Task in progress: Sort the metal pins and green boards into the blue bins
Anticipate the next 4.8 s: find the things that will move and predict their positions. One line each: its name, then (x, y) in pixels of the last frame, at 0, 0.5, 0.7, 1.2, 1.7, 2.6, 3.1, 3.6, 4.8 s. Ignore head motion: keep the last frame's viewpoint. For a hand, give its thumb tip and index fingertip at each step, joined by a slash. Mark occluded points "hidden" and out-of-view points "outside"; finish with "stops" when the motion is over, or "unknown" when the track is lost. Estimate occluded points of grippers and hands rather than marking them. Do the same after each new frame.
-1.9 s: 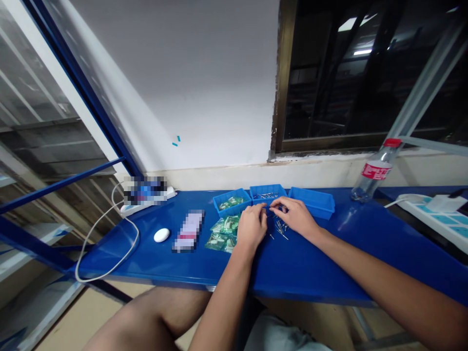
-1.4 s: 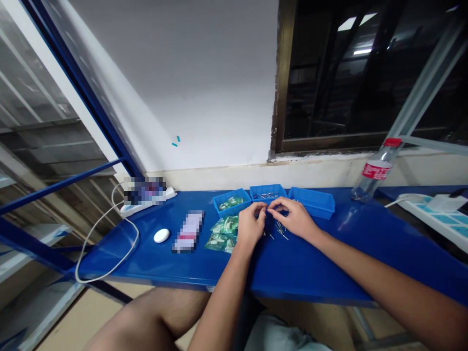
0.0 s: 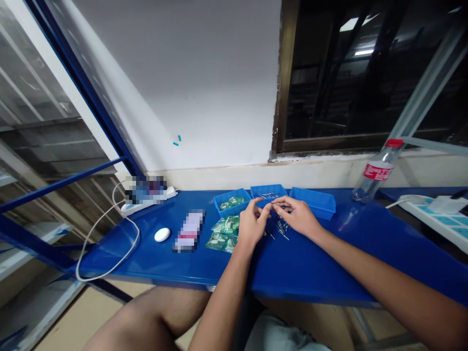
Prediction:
left hand: (271, 207)/(266, 200) (267, 212)/(262, 195) (268, 215)/(265, 196) (267, 207)/(260, 195) (258, 202)/(259, 196) (262, 205)/(265, 201) (273, 211)/(273, 207) (268, 216)/(268, 209) (269, 212)/(264, 201)
right hand: (275, 208)/(270, 205) (271, 213)/(266, 210) (271, 212)/(269, 213) (275, 209)/(273, 217) (276, 201)/(274, 206) (275, 212)/(265, 207) (275, 212)/(271, 211) (271, 211)/(269, 212) (273, 208)/(268, 206)

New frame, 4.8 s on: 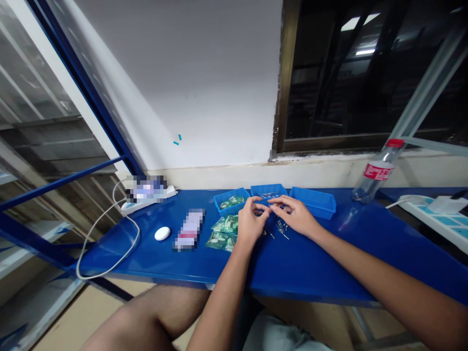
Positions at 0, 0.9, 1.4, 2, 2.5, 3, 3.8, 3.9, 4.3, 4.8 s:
pile of loose metal pins: (282, 227) (282, 227) (282, 227) (282, 227) (285, 218) hidden hidden hidden (283, 226) (283, 226)
left hand: (269, 211)/(264, 200) (269, 211)/(263, 207) (269, 206)/(261, 204) (261, 201)/(260, 198) (261, 202)/(264, 201) (264, 203)/(267, 203) (266, 206)/(269, 206) (266, 206)/(269, 206) (267, 207)/(269, 204) (269, 212)/(271, 208)
right hand: (273, 207)/(268, 205) (273, 208)/(270, 208) (273, 208)/(272, 215) (272, 198)/(273, 206) (261, 241)/(251, 232) (267, 229)/(259, 227) (273, 218)/(268, 222) (273, 218)/(267, 220) (275, 211)/(268, 210) (272, 208)/(270, 207)

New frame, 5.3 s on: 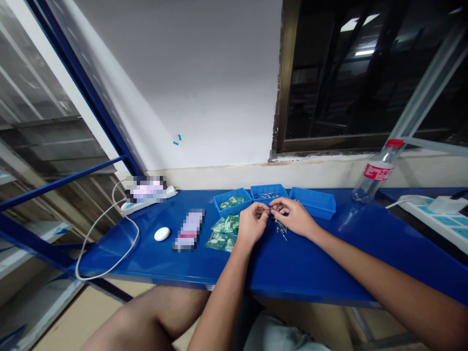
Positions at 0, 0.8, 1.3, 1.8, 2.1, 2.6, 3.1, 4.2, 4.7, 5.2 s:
small metal pin: (270, 209) (269, 210) (268, 210) (268, 208) (269, 210) (295, 198) hidden hidden hidden hidden
left hand: (268, 212)/(271, 211) (267, 216)/(269, 213) (269, 211)/(269, 209) (268, 214)/(270, 204) (266, 214)/(269, 202) (261, 209)/(264, 201) (263, 207)/(267, 203) (267, 215)/(270, 209) (268, 211)/(265, 196) (266, 214)/(268, 207)
right hand: (273, 211)/(270, 208) (272, 213)/(271, 212) (274, 215)/(269, 213) (272, 210)/(270, 208) (272, 214)/(270, 211) (298, 197)/(295, 199) (274, 212)/(267, 214) (271, 212)/(270, 211) stops

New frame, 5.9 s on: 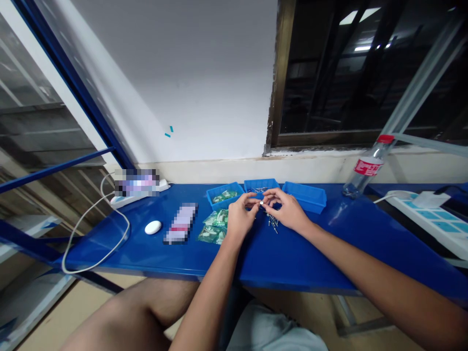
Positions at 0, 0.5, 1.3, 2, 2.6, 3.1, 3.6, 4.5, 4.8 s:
left hand: (258, 206)/(259, 196) (260, 203)/(259, 194) (258, 204)/(261, 202) (256, 203)/(259, 202) (257, 204)/(260, 203) (258, 205)/(260, 204) (257, 206)/(261, 206) (262, 207)/(265, 205) (260, 201)/(263, 209)
right hand: (264, 205)/(263, 196) (265, 204)/(265, 193) (273, 201)/(269, 201) (264, 212)/(257, 214) (265, 207)/(261, 208) (266, 207)/(259, 208) (265, 211)/(260, 211) (264, 201)/(261, 202) (264, 203)/(261, 202)

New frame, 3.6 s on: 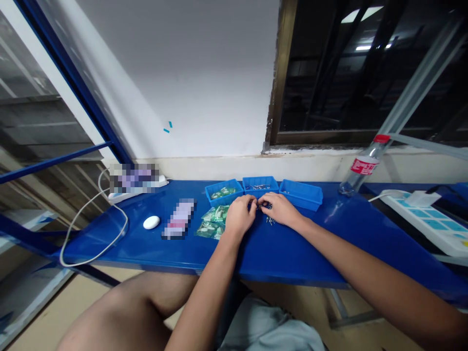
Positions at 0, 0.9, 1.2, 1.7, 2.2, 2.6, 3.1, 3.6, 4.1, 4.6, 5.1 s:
small metal pin: (258, 202) (259, 198) (258, 197) (258, 200) (258, 199) (259, 200) (258, 201) (286, 190) hidden hidden hidden
right hand: (263, 207)/(258, 208) (262, 198)/(258, 199) (261, 199)/(259, 199) (261, 201)/(259, 200) (263, 204)/(259, 202) (262, 204)/(259, 203) (261, 205)/(259, 202) (288, 189)/(288, 192) (257, 220)/(252, 215) (259, 215)/(255, 217) (263, 201)/(259, 199)

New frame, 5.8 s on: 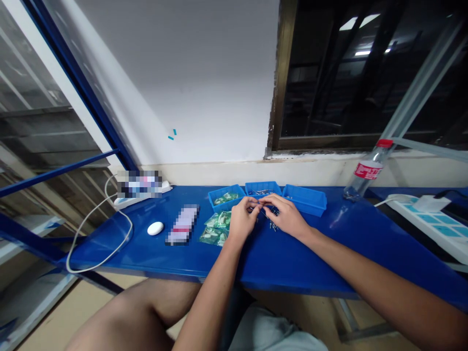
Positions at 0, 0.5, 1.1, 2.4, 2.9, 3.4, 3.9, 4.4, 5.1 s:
small metal pin: (260, 203) (261, 206) (261, 205) (287, 195) hidden hidden hidden hidden hidden
left hand: (260, 207)/(260, 203) (257, 210)/(260, 204) (261, 210)/(263, 208) (259, 208)/(262, 207) (259, 208)/(263, 207) (259, 209)/(263, 209) (261, 210)/(265, 208) (263, 210)/(271, 203) (262, 208)/(256, 207)
right hand: (266, 208)/(258, 204) (264, 209)/(261, 205) (265, 208)/(263, 207) (287, 194)/(287, 197) (276, 237)/(265, 217) (267, 217)/(260, 218) (268, 209)/(263, 210) (267, 207)/(264, 207) (266, 207)/(263, 202)

